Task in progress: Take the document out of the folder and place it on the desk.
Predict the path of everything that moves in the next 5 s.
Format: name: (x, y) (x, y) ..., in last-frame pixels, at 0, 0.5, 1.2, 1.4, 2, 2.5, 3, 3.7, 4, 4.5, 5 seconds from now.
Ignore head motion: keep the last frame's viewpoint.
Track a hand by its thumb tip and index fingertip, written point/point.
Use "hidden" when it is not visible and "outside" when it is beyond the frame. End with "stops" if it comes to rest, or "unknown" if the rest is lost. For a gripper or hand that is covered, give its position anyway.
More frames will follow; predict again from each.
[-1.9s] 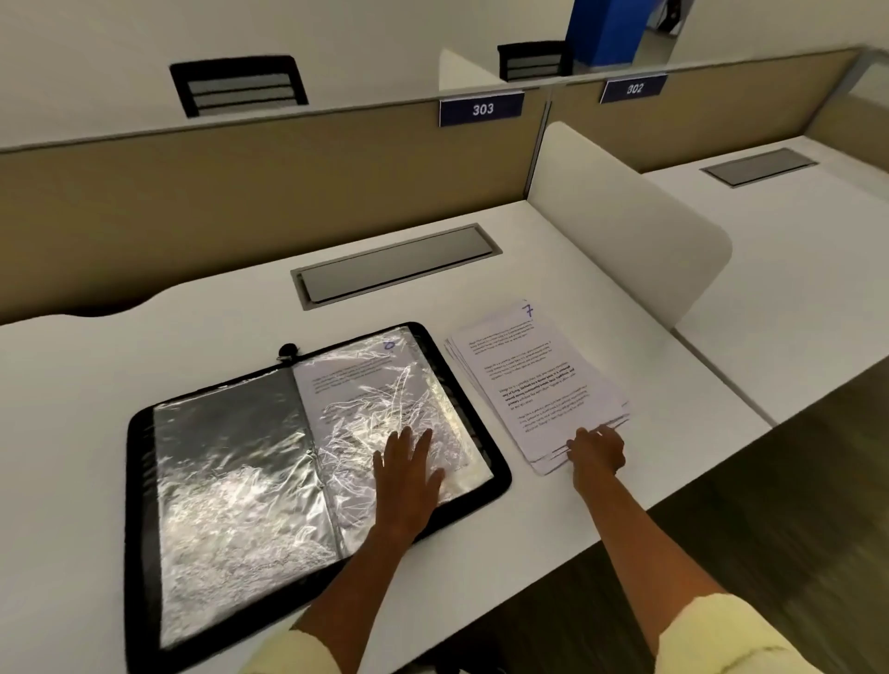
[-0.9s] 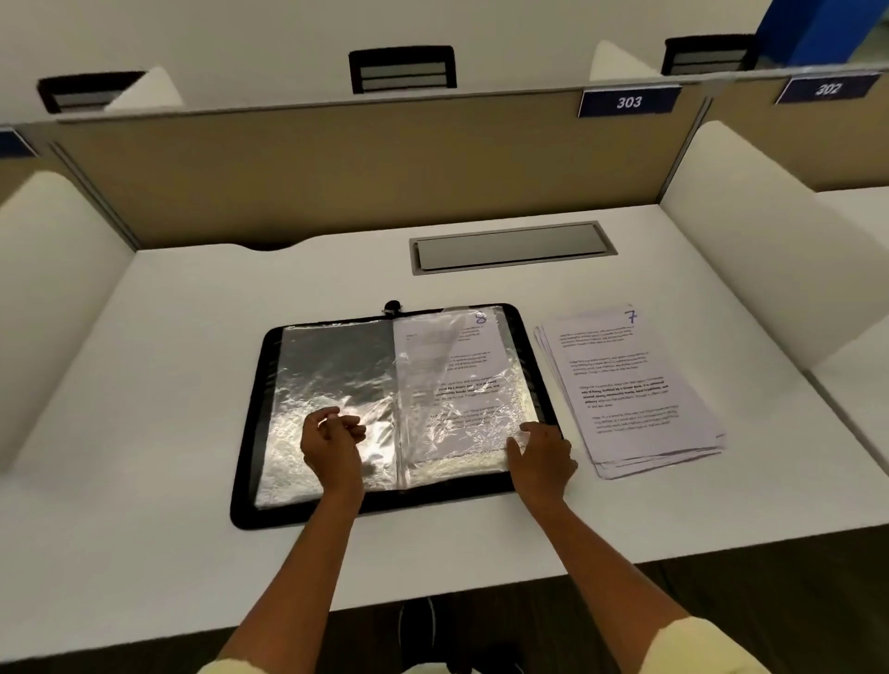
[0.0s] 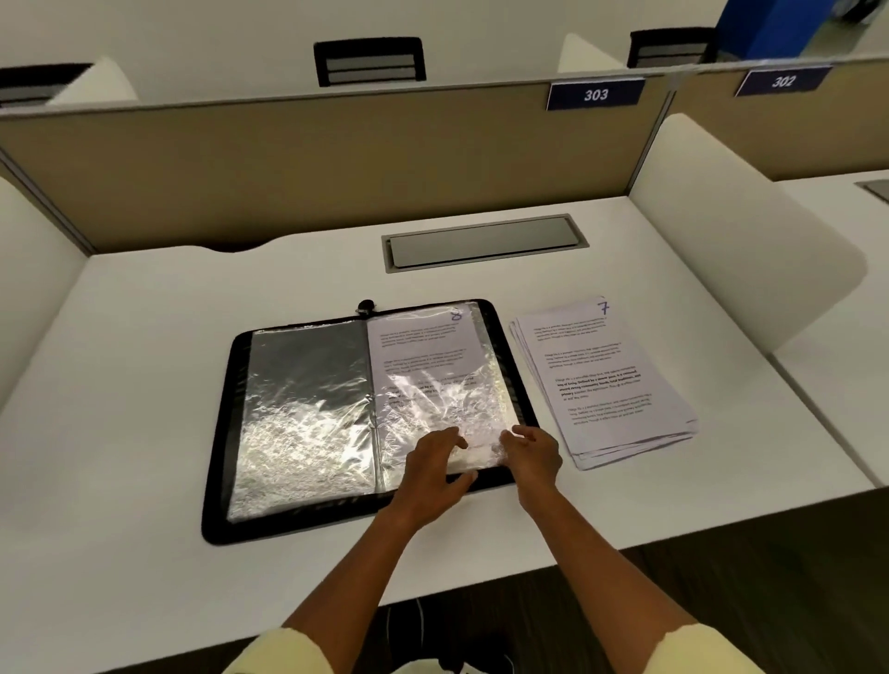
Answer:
clear plastic sleeve: (442, 393) (441, 393) (364, 383) (313, 402) (313, 410) (304, 415) stops
left hand: (474, 472)/(466, 444) (479, 449)/(470, 428) (346, 381)/(343, 388) (297, 405)/(297, 413) (261, 444)/(241, 436) (395, 424)/(393, 406) (463, 478)/(447, 451) (445, 439)/(448, 441) (438, 444)/(443, 444) (448, 443)/(445, 443) (450, 445)/(450, 441)
right hand: (506, 435)/(512, 431) (506, 443)/(518, 438) (405, 418)/(403, 417) (460, 425)/(460, 411) (503, 437)/(517, 423) (494, 439)/(508, 434) (499, 427)/(506, 431) (527, 430)/(520, 426) (480, 450)/(488, 448) (497, 452)/(497, 451) (462, 469)/(461, 460)

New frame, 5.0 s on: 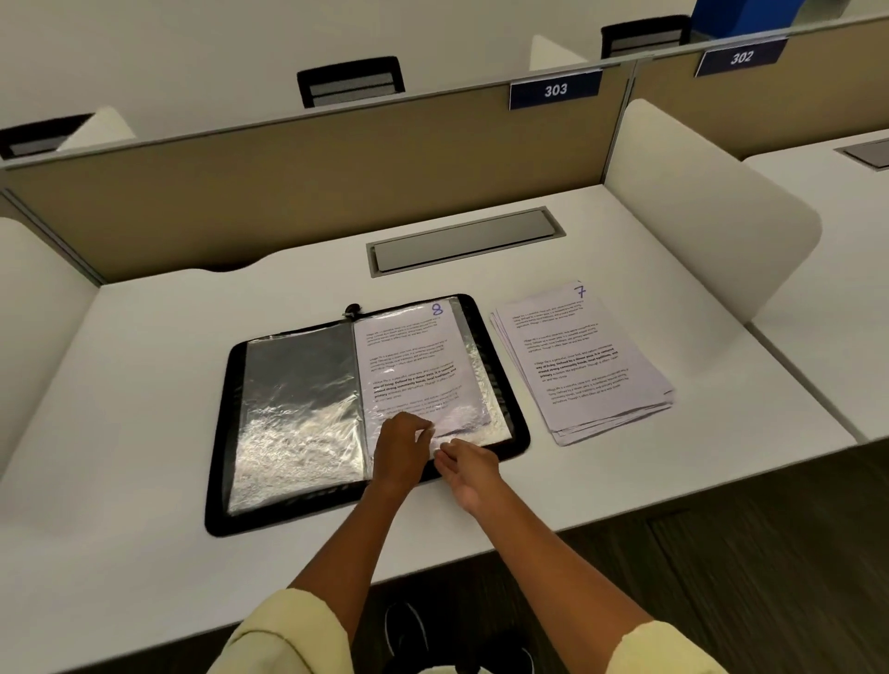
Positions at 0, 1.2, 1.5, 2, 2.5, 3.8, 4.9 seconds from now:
printed sheet numbered 8: (417, 371) (417, 406) (427, 430) (437, 473) (484, 559) (583, 390) (576, 353)
left hand: (429, 429)/(430, 426) (374, 447)/(383, 427) (380, 454)/(387, 433) (381, 497)/(381, 464) (410, 555)/(399, 510) (483, 430)/(462, 388) (416, 387)/(420, 378)
right hand: (441, 451)/(440, 442) (441, 473)/(435, 480) (439, 490)/(441, 494) (462, 554)/(460, 552) outside (605, 469)/(616, 457) (552, 409)/(545, 401)

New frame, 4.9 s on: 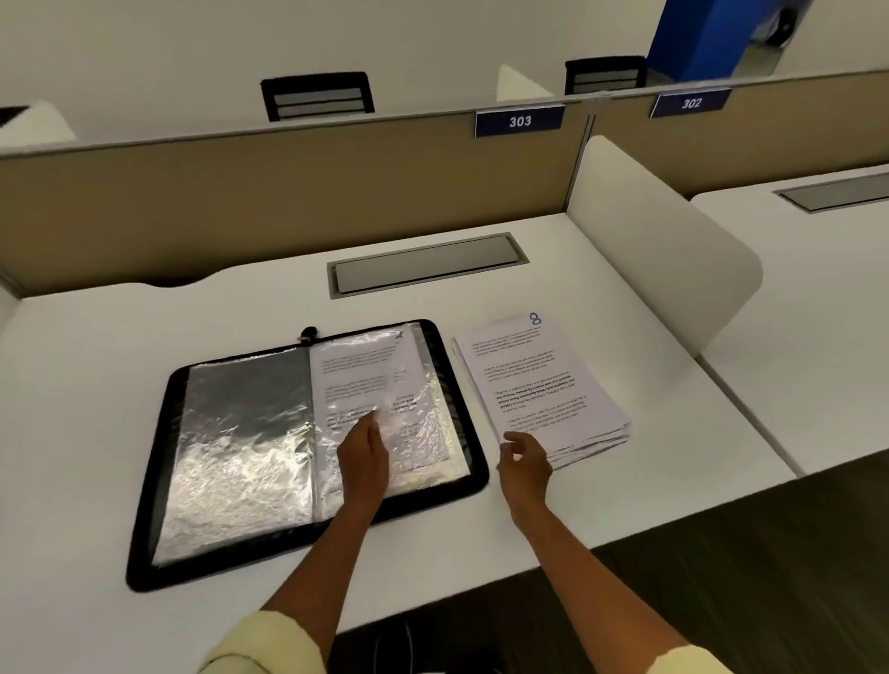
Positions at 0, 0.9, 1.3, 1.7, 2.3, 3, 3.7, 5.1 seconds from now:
printed sheet numbered 3: (379, 403) (379, 403) (379, 403) (379, 403) (374, 397) (375, 402) (379, 404) (412, 549)
clear plastic sleeve: (385, 411) (238, 443) (241, 449) stops
left hand: (370, 424)/(374, 413) (151, 483)/(191, 479) (172, 510)/(162, 501) (210, 491)/(197, 468) (365, 493)/(360, 481) (358, 474)/(360, 479) (314, 505)/(322, 475) (340, 585)/(338, 539)
right hand: (510, 446)/(503, 437) (441, 466)/(450, 452) (441, 469)/(433, 467) (439, 461)/(433, 467) (429, 441)/(422, 446) (375, 489)/(374, 479) (382, 475)/(379, 476) (460, 655)/(459, 641)

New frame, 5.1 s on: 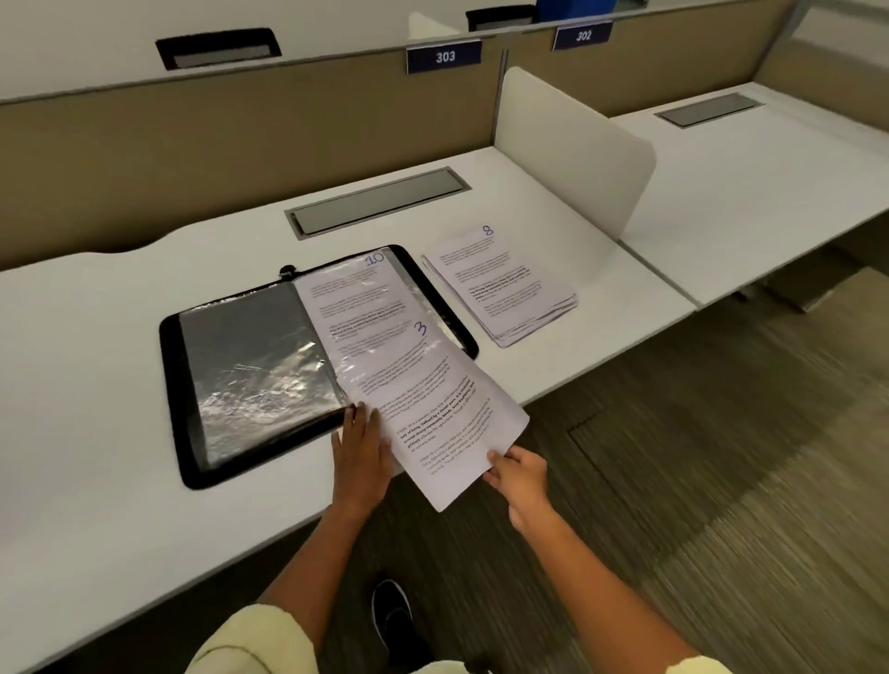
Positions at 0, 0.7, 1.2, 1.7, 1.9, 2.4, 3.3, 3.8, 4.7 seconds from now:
printed sheet numbered 3: (432, 410) (528, 420) (518, 348) (499, 292) (495, 286) (502, 281) stops
clear plastic sleeve: (376, 331) (376, 331) (376, 331) (376, 331) (376, 331) (376, 331) (302, 335) (262, 362) (256, 366)
left hand: (382, 439)/(372, 410) (444, 443)/(425, 412) (442, 369)/(427, 343) (454, 337)/(426, 319) (455, 344)/(431, 318) (428, 329)/(424, 314) (315, 365)/(321, 352) (220, 421)/(227, 401) (322, 360)/(322, 356)
right hand: (491, 455)/(488, 445) (592, 487)/(592, 479) (567, 393)/(572, 387) (538, 325)/(537, 323) (536, 312)/(535, 312) (540, 313)/(537, 314) (465, 345)/(457, 340) (446, 347)/(450, 337) (453, 332)/(447, 336)

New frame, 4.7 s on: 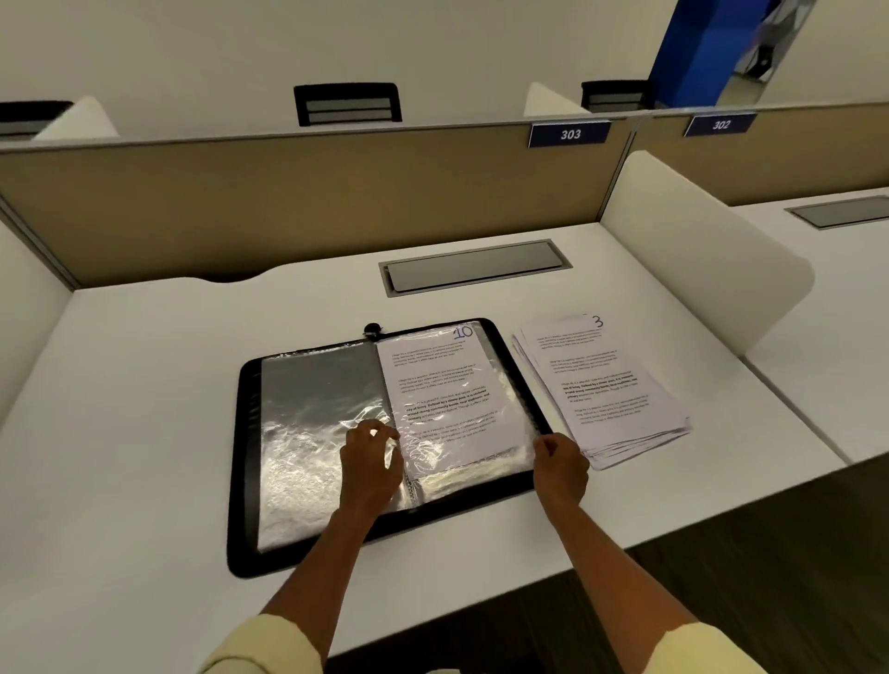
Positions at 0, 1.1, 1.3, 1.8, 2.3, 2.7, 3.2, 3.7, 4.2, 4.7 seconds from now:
printed sheet numbered 10: (447, 396) (441, 389) (445, 388) (444, 390) (443, 388) (446, 388) (445, 387) (450, 398) (463, 440) (465, 446)
left hand: (396, 450)/(396, 443) (464, 457)/(454, 460) (471, 461)/(461, 460) (455, 446)/(454, 444) (462, 439)/(465, 437) (471, 449)/(472, 447) (475, 454)/(474, 446) (417, 471)/(413, 447) (418, 478)/(412, 452) (424, 484)/(415, 454)
right hand: (544, 443)/(536, 446) (519, 444)/(524, 446) (484, 445)/(496, 444) (516, 442)/(503, 459) (469, 471)/(476, 443) (491, 471)/(509, 454) (470, 467)/(473, 461) (468, 471)/(470, 471) (494, 507)/(495, 517) (496, 516)/(501, 509)

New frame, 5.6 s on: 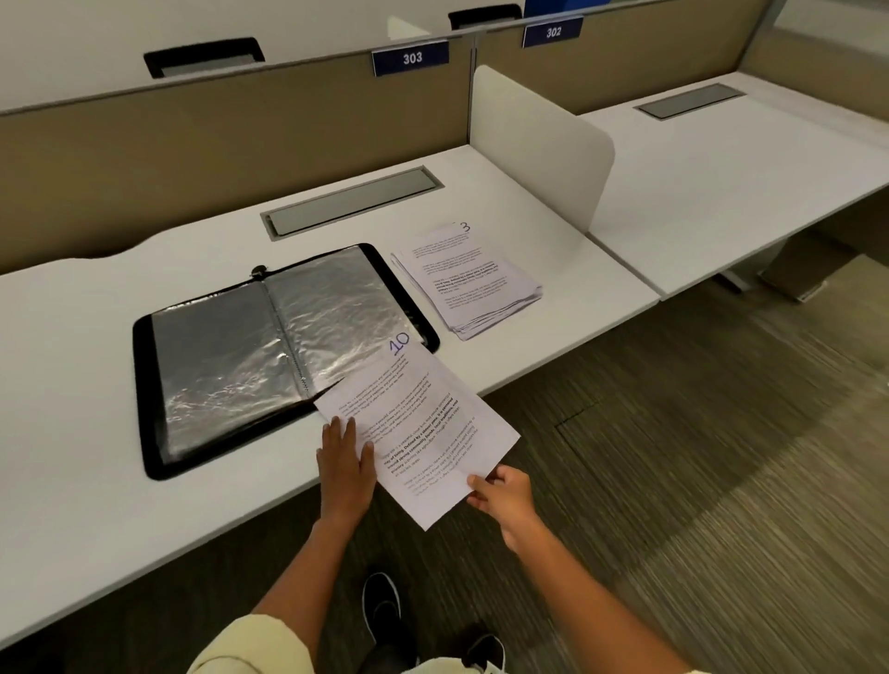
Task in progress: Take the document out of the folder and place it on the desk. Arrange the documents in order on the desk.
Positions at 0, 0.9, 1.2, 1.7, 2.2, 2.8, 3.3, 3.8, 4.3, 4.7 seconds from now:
printed sheet numbered 10: (415, 425) (487, 346) (469, 296) (460, 271) (458, 269) (464, 269) (467, 265) (472, 267) (471, 270) (459, 211)
stack of printed papers: (468, 281) (468, 281) (468, 281) (468, 281) (468, 281) (468, 283) (469, 280) (474, 281) (476, 283) (457, 221)
left hand: (366, 444)/(346, 420) (399, 368)/(383, 346) (382, 331)/(370, 312) (382, 305)/(375, 294) (416, 286)/(403, 273) (448, 274)/(418, 272) (447, 256)/(419, 263) (438, 251)/(420, 259) (439, 260)/(412, 265) (422, 216)/(416, 215)
right hand: (472, 481)/(473, 474) (534, 400)/(535, 395) (508, 347)/(509, 341) (487, 310)/(493, 303) (517, 276)/(507, 309) (483, 257)/(502, 250) (480, 246)/(495, 242) (487, 248)/(503, 242) (493, 252)/(492, 252) (491, 199)/(490, 197)

